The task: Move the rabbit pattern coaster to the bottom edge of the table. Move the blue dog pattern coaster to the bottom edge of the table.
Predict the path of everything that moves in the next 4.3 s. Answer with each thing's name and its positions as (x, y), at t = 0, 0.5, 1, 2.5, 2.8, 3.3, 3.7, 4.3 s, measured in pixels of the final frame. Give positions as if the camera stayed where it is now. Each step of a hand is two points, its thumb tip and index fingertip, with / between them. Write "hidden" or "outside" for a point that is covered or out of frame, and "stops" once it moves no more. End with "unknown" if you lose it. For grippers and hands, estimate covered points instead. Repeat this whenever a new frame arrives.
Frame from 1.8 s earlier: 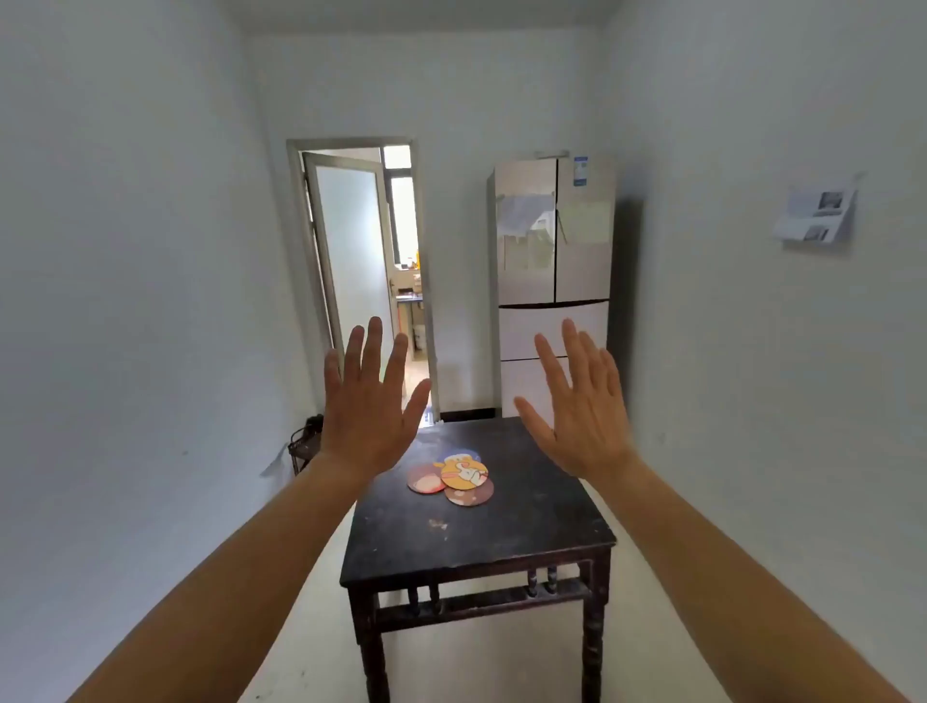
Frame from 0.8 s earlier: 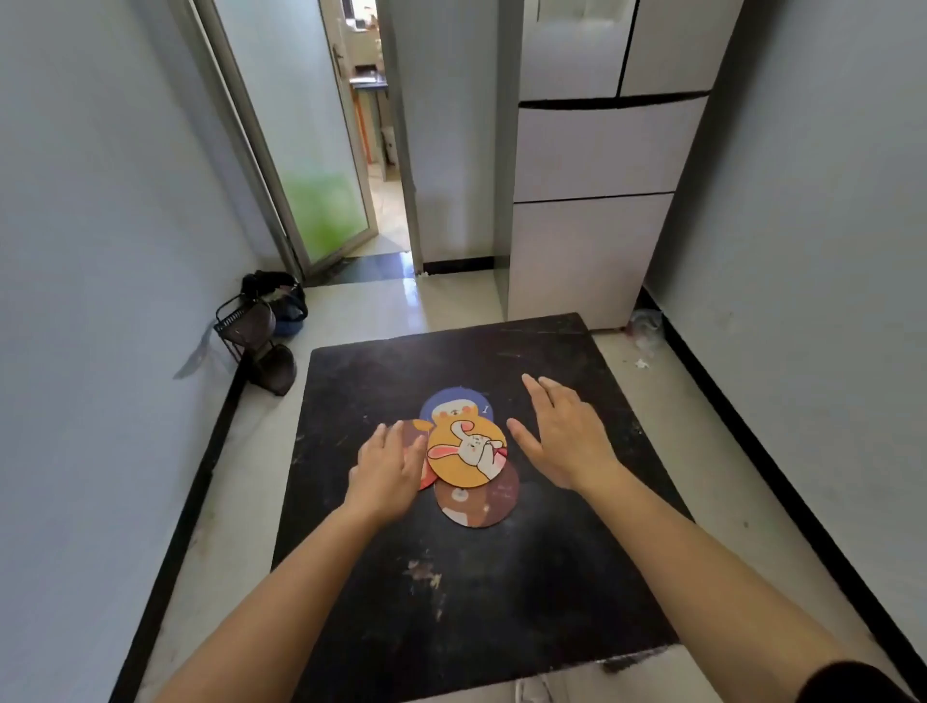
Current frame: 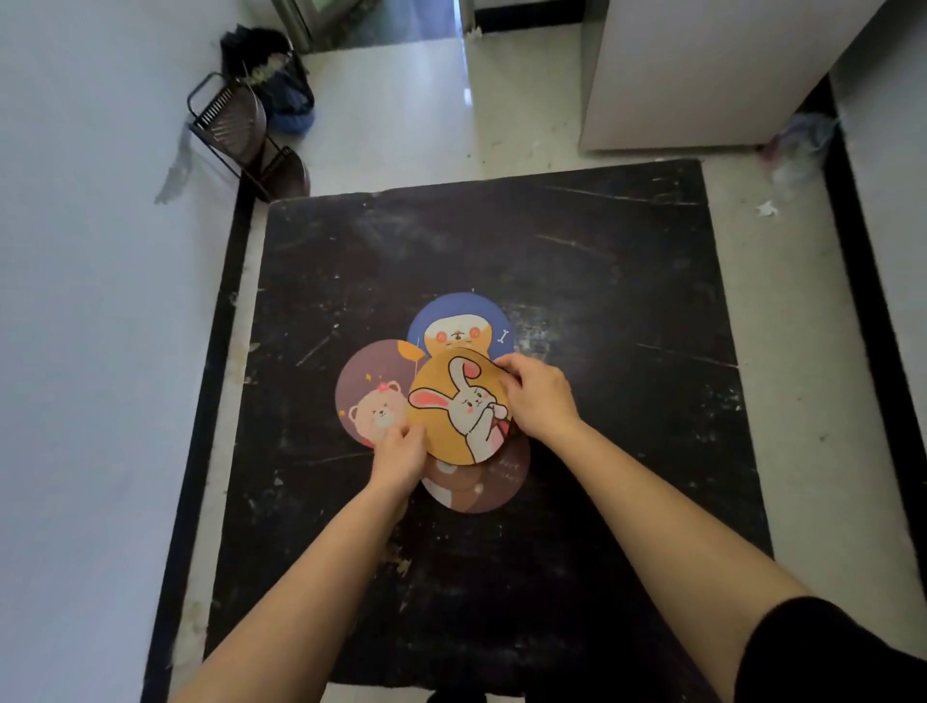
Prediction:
yellow rabbit coaster: (459, 406) (461, 463) (468, 594) (458, 606) stops
left hand: (418, 423)/(432, 432) (405, 490)/(402, 469) (404, 652)/(400, 599) unknown
right hand: (502, 371)/(495, 363) (524, 450)/(523, 436) (521, 632)/(524, 595) unknown

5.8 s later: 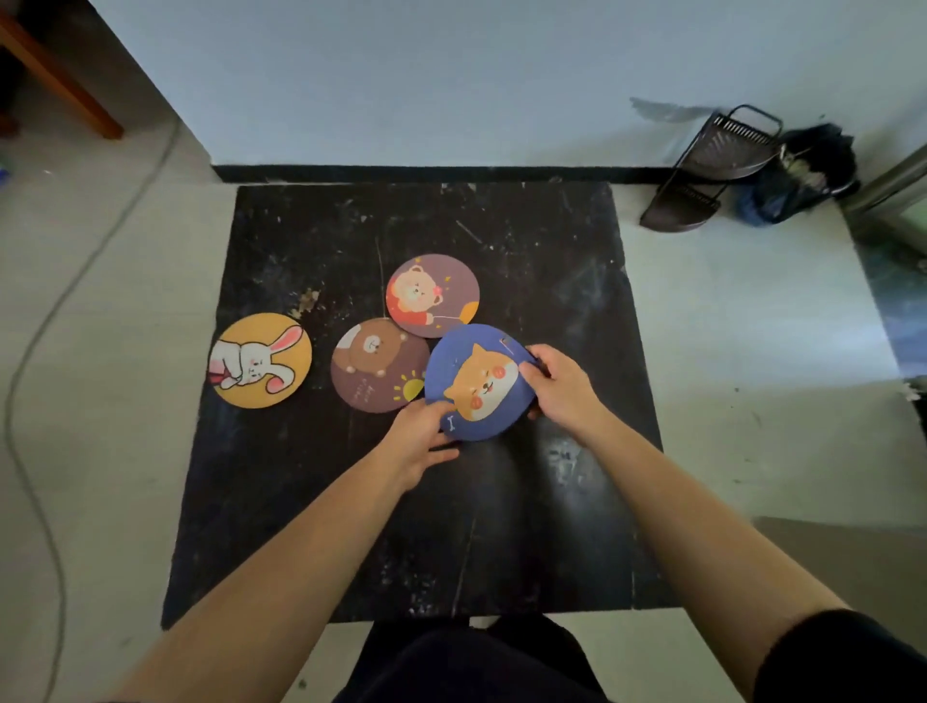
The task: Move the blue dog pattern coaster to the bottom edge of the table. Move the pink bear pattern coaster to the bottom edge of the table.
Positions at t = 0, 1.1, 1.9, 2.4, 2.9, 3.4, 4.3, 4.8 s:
blue dog coaster: (479, 381) (439, 547) stops
left hand: (456, 406)/(456, 398) (394, 582)/(382, 546) (396, 586)/(384, 544) (388, 540)/(367, 498) unknown
right hand: (527, 364)/(519, 366) (502, 584)/(496, 545) (510, 610)/(492, 556) (503, 547)/(520, 502) unknown

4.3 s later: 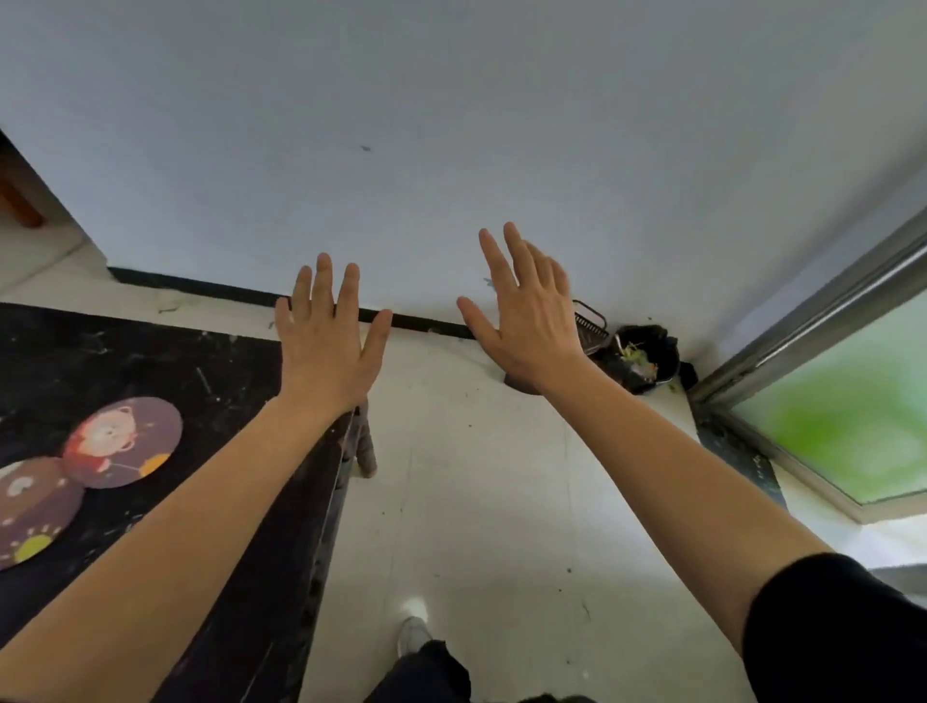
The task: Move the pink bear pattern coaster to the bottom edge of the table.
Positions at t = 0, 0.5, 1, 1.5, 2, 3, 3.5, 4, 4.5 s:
pink bear coaster: (123, 441) (123, 441) (123, 441) (151, 455) (191, 470) (252, 526) (257, 528) (257, 531) (257, 537)
left hand: (385, 314)/(350, 270) (124, 382)/(72, 376) (96, 448)/(75, 486) (139, 474)/(136, 488) (151, 486)/(146, 468) (238, 573)/(217, 592) (234, 584)/(206, 605) (251, 573)/(221, 594) (138, 523)/(74, 547)
right hand: (466, 296)/(491, 235) (194, 302)/(183, 251) (130, 378)/(108, 351) (148, 415)/(146, 416) (203, 434)/(173, 441) (275, 474)/(246, 465) (299, 480)/(281, 477) (296, 492)/(271, 479) (208, 417)/(180, 381)

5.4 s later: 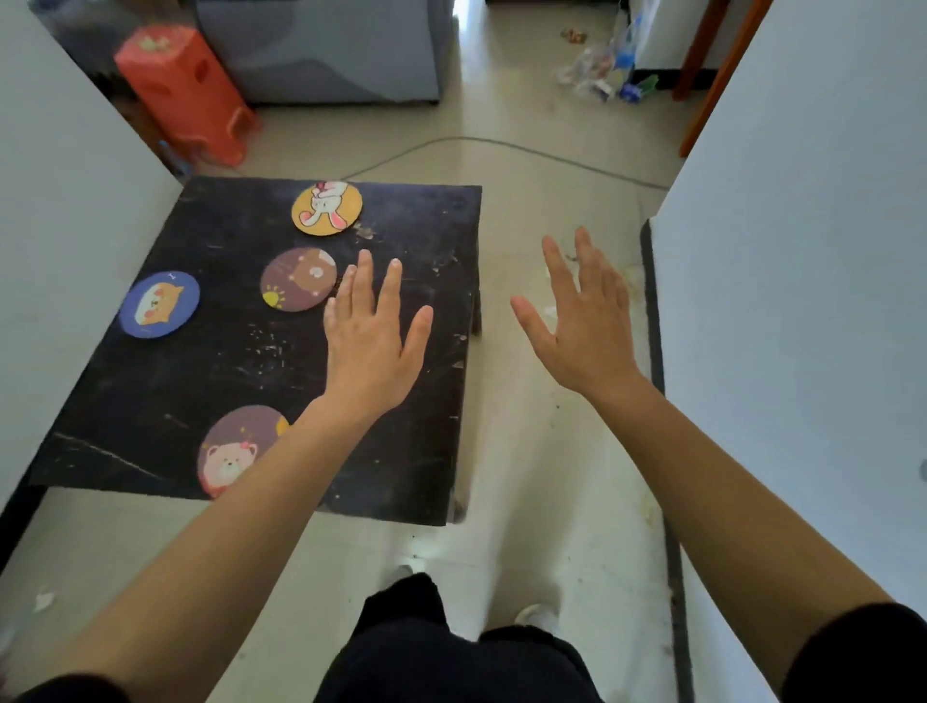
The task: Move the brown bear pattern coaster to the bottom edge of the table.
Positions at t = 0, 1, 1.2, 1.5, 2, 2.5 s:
brown bear coaster: (298, 278) (298, 278) (298, 278) (298, 278) (322, 274) (391, 296)
left hand: (422, 309)/(393, 264) (318, 225)/(279, 235) (288, 246)/(262, 269) (301, 273)/(311, 289) (328, 274)/(323, 274) (387, 317)/(366, 323)
right hand: (519, 297)/(551, 240) (350, 160)/(337, 117) (312, 184)/(299, 163) (293, 238)/(268, 232) (309, 239)/(306, 246) (397, 256)/(398, 264)

